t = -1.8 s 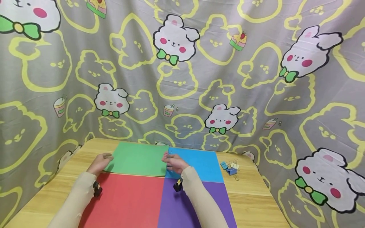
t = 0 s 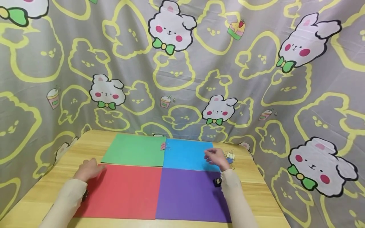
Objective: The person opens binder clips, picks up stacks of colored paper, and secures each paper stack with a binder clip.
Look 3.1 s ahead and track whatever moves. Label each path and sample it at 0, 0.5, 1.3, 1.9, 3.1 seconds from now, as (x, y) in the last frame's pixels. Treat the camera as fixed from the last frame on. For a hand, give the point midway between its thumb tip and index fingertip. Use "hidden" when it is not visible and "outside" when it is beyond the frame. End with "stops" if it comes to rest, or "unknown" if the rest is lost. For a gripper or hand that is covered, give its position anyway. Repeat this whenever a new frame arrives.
left hand: (98, 168) (100, 177) stops
right hand: (206, 152) (228, 159) (233, 164) stops

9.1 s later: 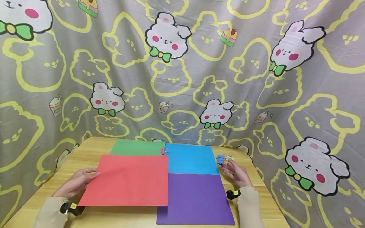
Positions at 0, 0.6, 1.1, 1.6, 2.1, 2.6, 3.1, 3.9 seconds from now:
red paper stack: (130, 179) (135, 176) (139, 174) (143, 172) (146, 171) (149, 169) (151, 168) (152, 168)
blue binder clip: (221, 160) (217, 158) (216, 157) (213, 156) (210, 156) (209, 157) (207, 157) (204, 158)
left hand: (96, 173) (103, 170) (105, 167) (111, 164) (114, 163) (116, 161) (119, 160) (120, 160)
right hand: (229, 162) (224, 160) (223, 159) (221, 158) (218, 159) (216, 159) (214, 159) (211, 161)

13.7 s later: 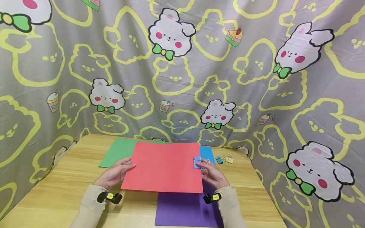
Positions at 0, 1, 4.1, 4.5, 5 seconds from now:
red paper stack: (165, 167) (160, 167) (123, 190) stops
blue binder clip: (197, 162) (194, 163) (157, 184) stops
right hand: (199, 162) (196, 163) (159, 184) stops

